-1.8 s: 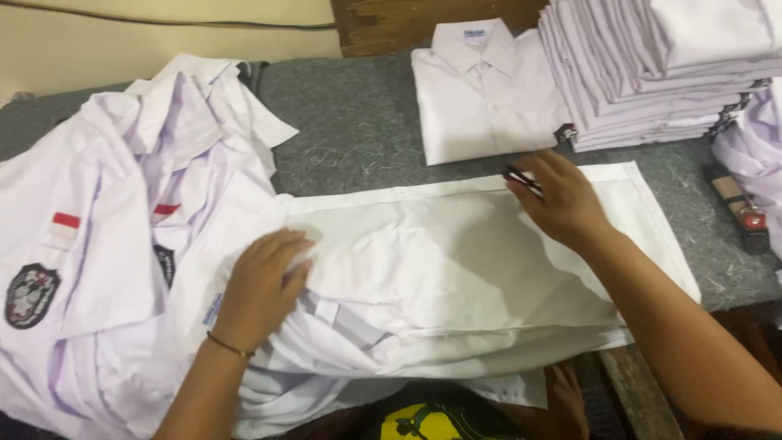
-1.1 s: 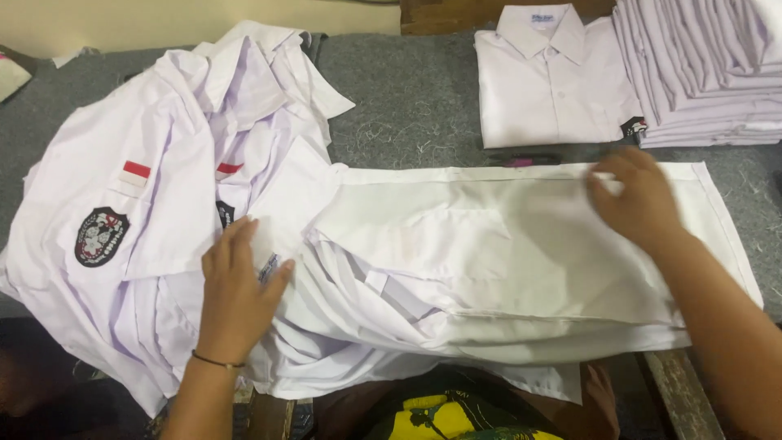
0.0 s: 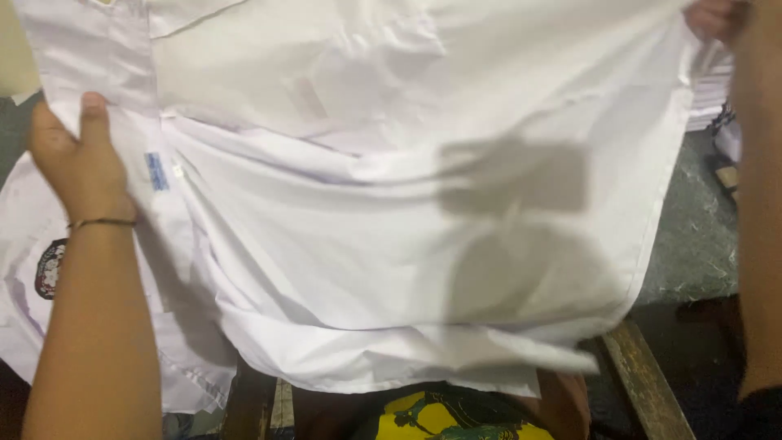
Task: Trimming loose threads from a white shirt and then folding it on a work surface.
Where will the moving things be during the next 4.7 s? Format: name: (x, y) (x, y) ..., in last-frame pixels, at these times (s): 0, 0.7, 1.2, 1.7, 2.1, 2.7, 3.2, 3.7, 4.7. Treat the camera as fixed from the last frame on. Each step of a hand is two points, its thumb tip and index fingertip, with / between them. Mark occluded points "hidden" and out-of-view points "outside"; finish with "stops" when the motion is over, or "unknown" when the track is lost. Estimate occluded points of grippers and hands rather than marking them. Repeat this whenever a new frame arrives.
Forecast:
white shirt with blue collar label: (391, 177) (403, 222) (413, 215) (411, 195) (403, 204) (395, 215) (422, 255) (427, 239) (420, 227)
left hand: (91, 95)/(73, 82) (232, 198)/(193, 155) (215, 232)/(251, 185) (209, 196)/(159, 188) (171, 185)/(150, 170) (281, 322)/(296, 305) (295, 397)/(291, 383) (285, 193)/(273, 150) (252, 168)/(258, 131)
right hand: (724, 2)/(695, 18) (621, 170)/(643, 158) (651, 164)/(658, 189) (706, 30)/(707, 43) (643, 78)/(663, 72) (606, 253)/(627, 269) (695, 372)/(692, 369) (635, 175)/(665, 157) (552, 169)/(598, 134)

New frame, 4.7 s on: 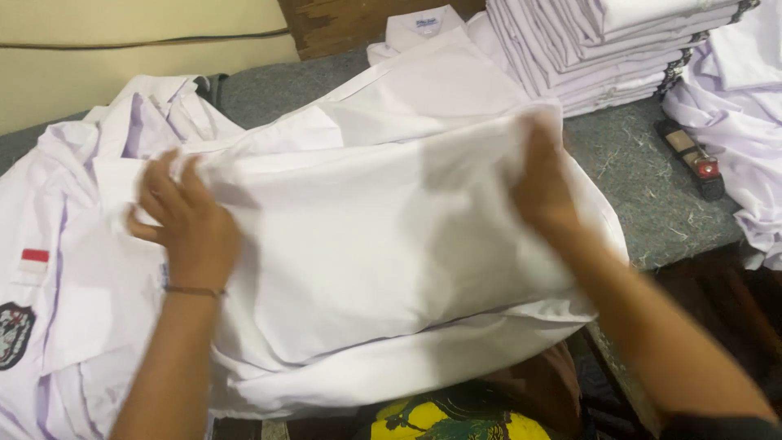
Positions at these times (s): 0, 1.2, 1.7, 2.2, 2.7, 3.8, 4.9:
left hand: (195, 208)/(195, 168) (346, 270)/(332, 231) (348, 270)/(334, 233) (350, 273)/(337, 234) (349, 271)/(335, 234) (349, 273)/(336, 234) (299, 359)/(291, 330)
right hand: (507, 163)/(546, 122) (450, 274)/(438, 231) (534, 219)/(550, 176) (638, 195)/(646, 152) (472, 279)/(469, 235) (653, 198)/(662, 162) (609, 229)/(628, 234)

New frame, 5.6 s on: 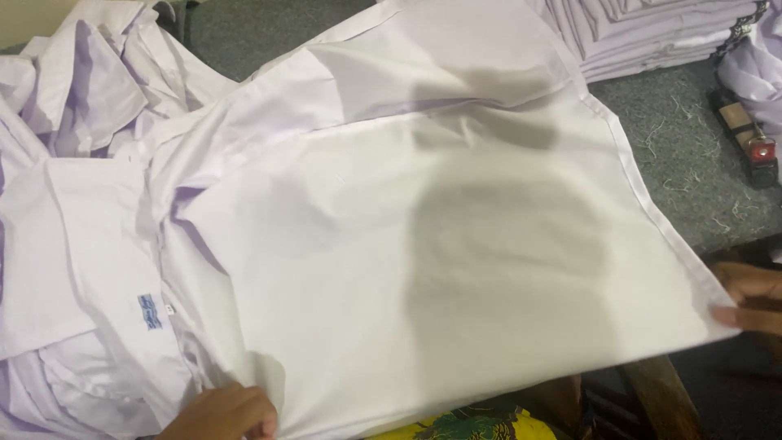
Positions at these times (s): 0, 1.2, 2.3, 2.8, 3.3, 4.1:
left hand: outside/(262, 439) (227, 242)/(229, 194) (231, 237)/(237, 193) (233, 237)/(239, 196) stops
right hand: (717, 319)/(735, 329) (299, 230)/(287, 186) (573, 155)/(598, 111) (402, 231)/(393, 184) (655, 127)/(674, 87) (581, 147)/(609, 89)

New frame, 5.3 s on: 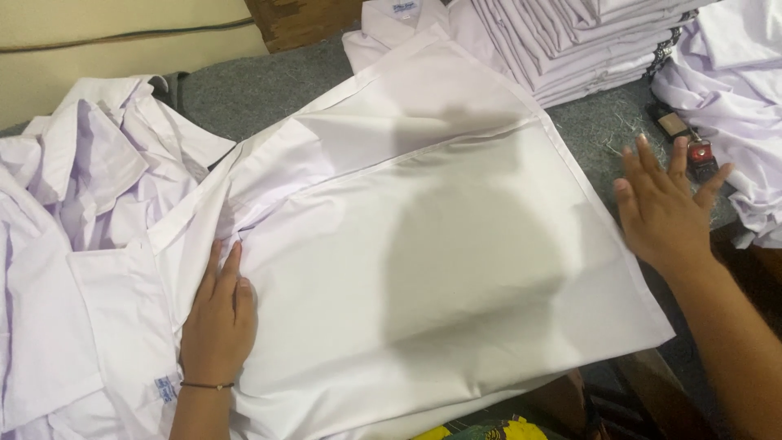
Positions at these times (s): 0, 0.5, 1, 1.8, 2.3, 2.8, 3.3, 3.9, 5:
left hand: (240, 284)/(240, 245) (239, 285)/(238, 245) (240, 284)/(238, 244) (241, 284)/(237, 243) (240, 284)/(238, 243) (242, 284)/(237, 243) (236, 286)/(236, 246) (235, 286)/(235, 246) (223, 287)/(222, 247)
right hand: (623, 183)/(626, 150) (590, 188)/(586, 170) (571, 189)/(575, 187) (623, 161)/(615, 169) (582, 176)/(570, 152) (527, 193)/(527, 159) (454, 234)/(446, 189) (499, 204)/(494, 158) (289, 267)/(284, 256)

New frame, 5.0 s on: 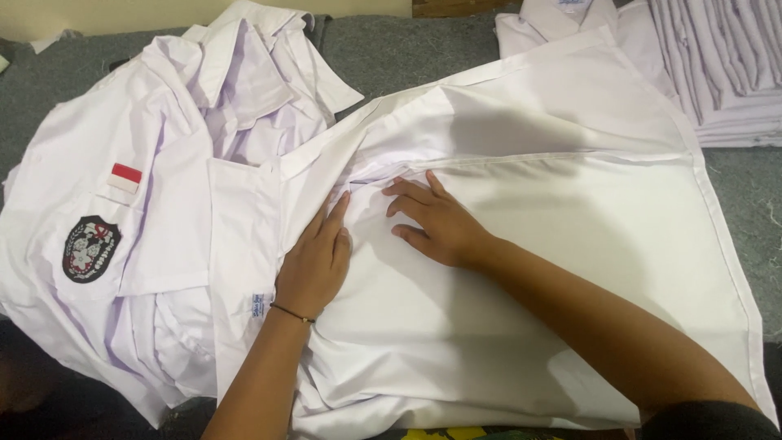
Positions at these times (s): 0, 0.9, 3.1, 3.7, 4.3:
left hand: (339, 232)/(344, 194) (336, 233)/(341, 193) (415, 262)/(407, 219) (566, 366)/(569, 305) (517, 322)/(519, 311)
right hand: (397, 233)/(393, 220) (421, 177)/(418, 173) (770, 211)/(744, 216) (634, 235)/(626, 200) (636, 235)/(629, 200)

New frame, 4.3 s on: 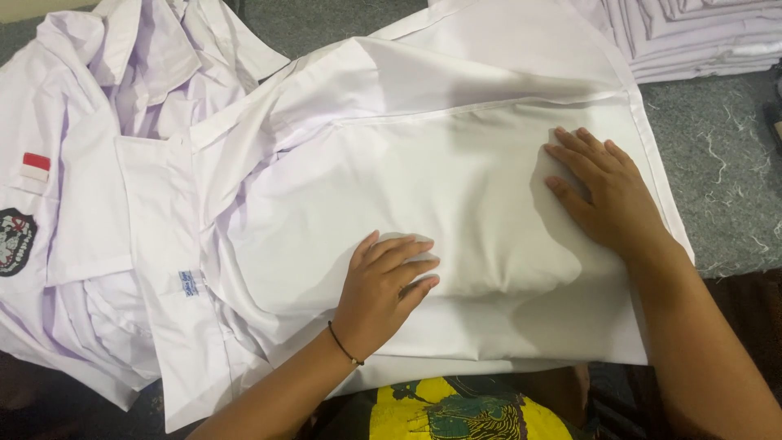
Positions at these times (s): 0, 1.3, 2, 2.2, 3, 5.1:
left hand: (433, 280)/(435, 268) (638, 304)/(608, 284) (631, 192)/(666, 144) (456, 195)/(465, 155) (189, 234)/(193, 187) (163, 293)/(146, 229)
right hand: (553, 182)/(548, 146) (588, 164)/(582, 148) (576, 174)/(575, 161) (555, 184)/(557, 148) (617, 162)/(638, 131) unknown

